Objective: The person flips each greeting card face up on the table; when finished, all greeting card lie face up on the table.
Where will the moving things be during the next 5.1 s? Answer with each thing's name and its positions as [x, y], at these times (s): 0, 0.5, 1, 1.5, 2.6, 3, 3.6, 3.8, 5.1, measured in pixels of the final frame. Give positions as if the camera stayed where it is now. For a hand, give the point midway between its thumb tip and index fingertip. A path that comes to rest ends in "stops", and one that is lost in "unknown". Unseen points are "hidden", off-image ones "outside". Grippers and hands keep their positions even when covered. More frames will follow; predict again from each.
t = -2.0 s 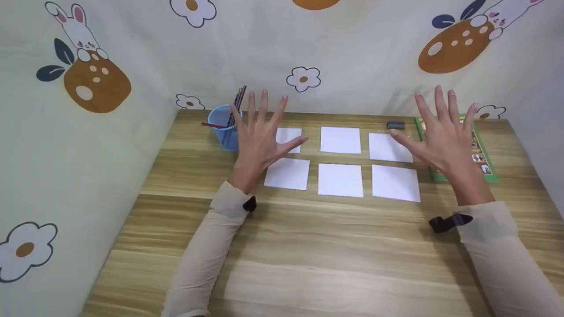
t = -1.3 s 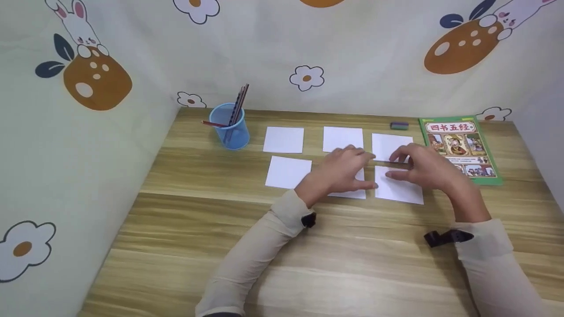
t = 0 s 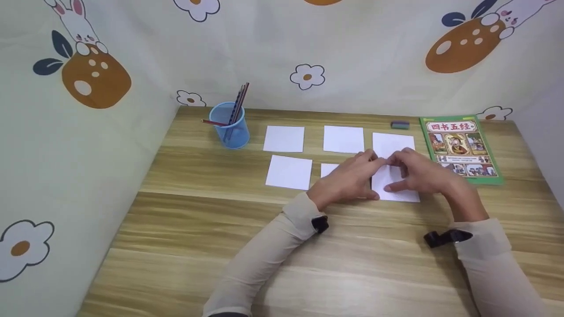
sunflower greeting card: [395, 183] [397, 166] [399, 166] [399, 174] [400, 182] stops
pink carnation greeting card: [342, 180] [342, 180] [342, 180] [342, 180] [342, 180] [342, 180] [344, 180] [344, 180] [350, 164]
left hand: [381, 183] [385, 146] [378, 150] [379, 179] [375, 193] [348, 176] [333, 185] [333, 184] [336, 148]
right hand: [382, 180] [387, 153] [390, 155] [389, 166] [383, 177] [368, 173] [334, 182] [336, 181] [348, 149]

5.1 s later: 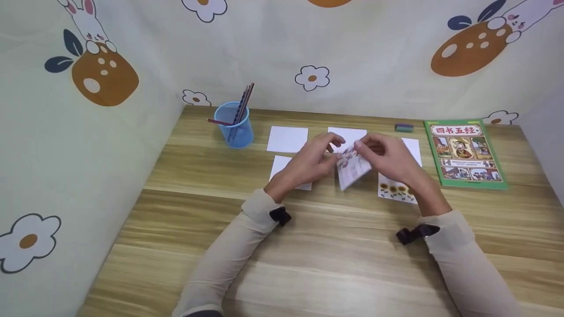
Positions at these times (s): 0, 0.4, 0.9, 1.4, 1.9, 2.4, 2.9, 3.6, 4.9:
pink carnation greeting card: [353, 166] [356, 174] [352, 176] [352, 181] stops
plum blossom greeting card: [290, 173] [290, 173] [290, 173] [290, 173] [290, 173] [293, 173] [294, 173] [296, 174] [300, 159]
left hand: [339, 150] [341, 154] [336, 168] [334, 176] [330, 170] [299, 172] [294, 172] [297, 176] [300, 142]
right hand: [352, 151] [350, 163] [346, 175] [348, 180] [350, 178] [318, 174] [306, 176] [304, 180] [291, 166]

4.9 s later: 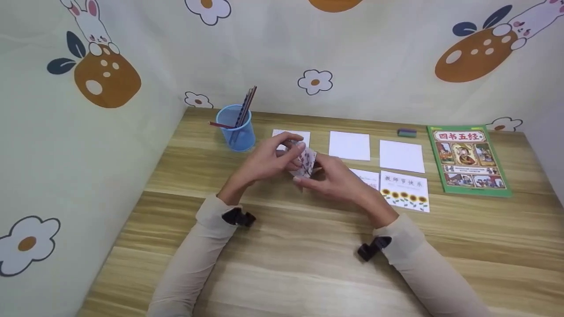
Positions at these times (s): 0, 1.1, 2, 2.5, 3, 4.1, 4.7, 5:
plum blossom greeting card: [301, 164] [293, 182] stops
greeting card with long red calligraphy: [402, 156] [402, 156] [402, 156] [402, 156] [403, 156] [403, 153] [419, 148] [422, 148]
left hand: [302, 147] [286, 174] [330, 171] [378, 156] [388, 151] [388, 141] [404, 135] [406, 155]
right hand: [293, 170] [300, 185] [372, 161] [401, 164] [402, 164] [402, 159] [411, 146] [422, 141]

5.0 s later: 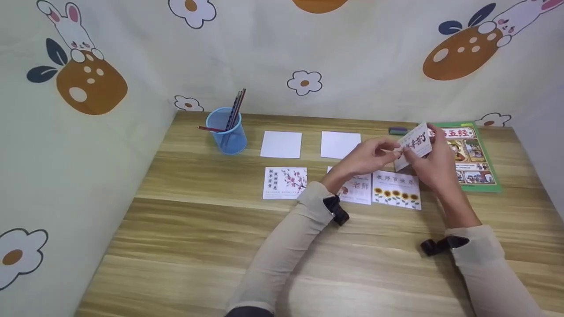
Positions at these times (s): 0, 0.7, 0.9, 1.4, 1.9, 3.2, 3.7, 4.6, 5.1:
greeting card with long red calligraphy: [412, 146] [393, 149] stops
left hand: [397, 154] [388, 165] [383, 173] [380, 175] [335, 174] [329, 154] [348, 149] [337, 166] [331, 167]
right hand: [412, 139] [403, 157] [397, 163] [387, 166] [388, 167] [336, 162] [340, 156] [349, 141] [345, 153]

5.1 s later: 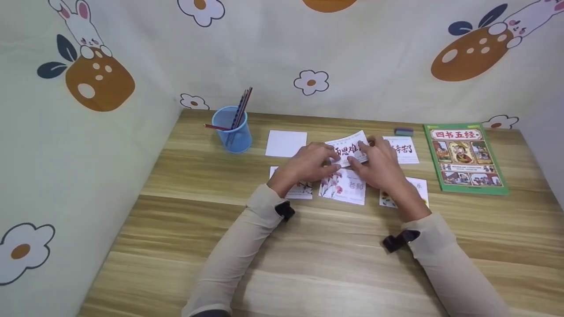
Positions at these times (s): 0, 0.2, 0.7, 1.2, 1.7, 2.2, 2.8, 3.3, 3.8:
white greeting card with dark calligraphy: [285, 144] [285, 144] [285, 144] [285, 144] [285, 144] [285, 144] [287, 144] [296, 139] [301, 135]
left hand: [336, 167] [335, 166] [331, 167] [331, 167] [314, 159] [281, 158] [279, 159] [286, 135] [297, 149]
right hand: [351, 153] [350, 156] [346, 162] [346, 163] [339, 159] [296, 164] [286, 171] [287, 162] [302, 148]

